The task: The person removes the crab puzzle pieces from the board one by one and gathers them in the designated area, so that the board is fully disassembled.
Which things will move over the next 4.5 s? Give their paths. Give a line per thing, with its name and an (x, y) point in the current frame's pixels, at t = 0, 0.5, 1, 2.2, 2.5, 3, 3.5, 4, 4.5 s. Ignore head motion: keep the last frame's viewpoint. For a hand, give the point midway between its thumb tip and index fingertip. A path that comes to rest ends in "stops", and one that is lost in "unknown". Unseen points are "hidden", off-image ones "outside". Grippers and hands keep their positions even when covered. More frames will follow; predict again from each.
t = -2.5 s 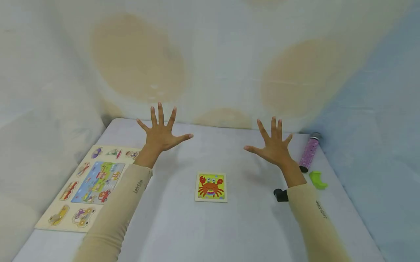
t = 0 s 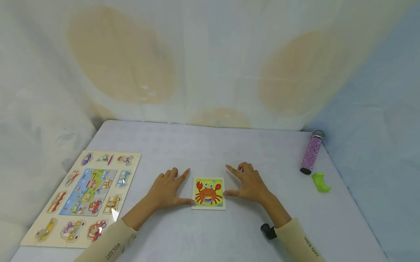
left hand: (193, 186) (195, 189) (203, 198) (209, 200) (210, 200) (210, 200) (210, 200) (210, 200) (210, 195)
right hand: (226, 180) (223, 182) (217, 185) (201, 182) (201, 183) (199, 181) (202, 176) (202, 178) (203, 179)

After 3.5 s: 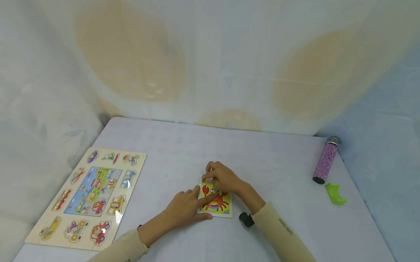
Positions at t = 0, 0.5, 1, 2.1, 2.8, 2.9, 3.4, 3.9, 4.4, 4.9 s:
puzzle piece with open red crab claw: (205, 188) (205, 188) (206, 188) (206, 188) (206, 188) (208, 187) (228, 184) (248, 188) stops
left hand: (215, 206) (216, 206) (216, 201) (204, 206) stops
right hand: (209, 180) (209, 183) (209, 183) (208, 185) (210, 183) (211, 183) (232, 180) (250, 182) (248, 182) (242, 180)

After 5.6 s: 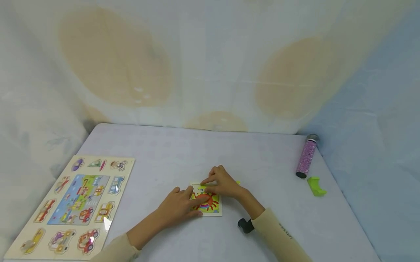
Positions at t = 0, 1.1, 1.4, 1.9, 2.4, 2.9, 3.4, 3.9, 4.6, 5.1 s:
yellow puzzle piece with crab eyes: (204, 189) (204, 189) (204, 189) (204, 189) (206, 188) (207, 189) (206, 188) (208, 187) (244, 186) (250, 186)
left hand: (207, 207) (208, 206) (208, 206) (207, 206) (216, 203) stops
right hand: (204, 188) (203, 186) (204, 187) (206, 184) (207, 185) (207, 185) (207, 186) (209, 183) (246, 182) (251, 182)

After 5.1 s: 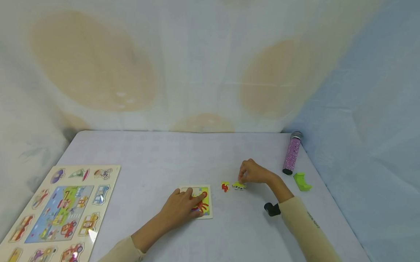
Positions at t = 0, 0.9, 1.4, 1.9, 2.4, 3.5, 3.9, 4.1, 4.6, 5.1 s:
right hand: (240, 182) (224, 180) (205, 190) (203, 190) (202, 187) (203, 188) stops

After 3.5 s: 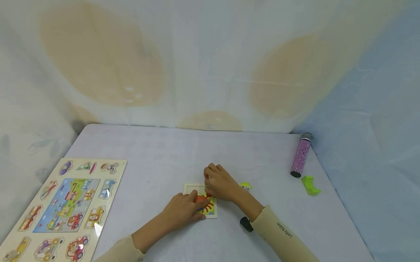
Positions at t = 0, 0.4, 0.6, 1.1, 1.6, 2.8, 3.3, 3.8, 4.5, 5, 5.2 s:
puzzle piece with closed red crab claw: (208, 194) (209, 193) (210, 193) (210, 192) (211, 192) (216, 190) (251, 189) (261, 188) stops
left hand: (209, 210) (208, 210) (208, 210) (208, 210) (209, 210) (209, 210) (208, 210) (209, 210) (193, 199) (189, 207) (189, 211)
right hand: (209, 187) (207, 191) (210, 192) (210, 191) (208, 190) (217, 190) (251, 189) (263, 189) (232, 188) (200, 194) (195, 196)

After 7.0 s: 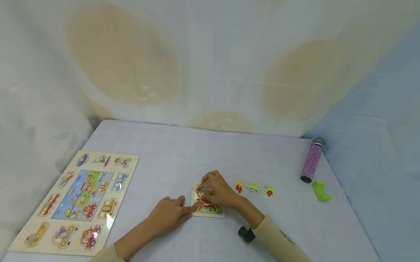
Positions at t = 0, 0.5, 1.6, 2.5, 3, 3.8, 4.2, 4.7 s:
left hand: (196, 211) (210, 209) (209, 209) (198, 213) stops

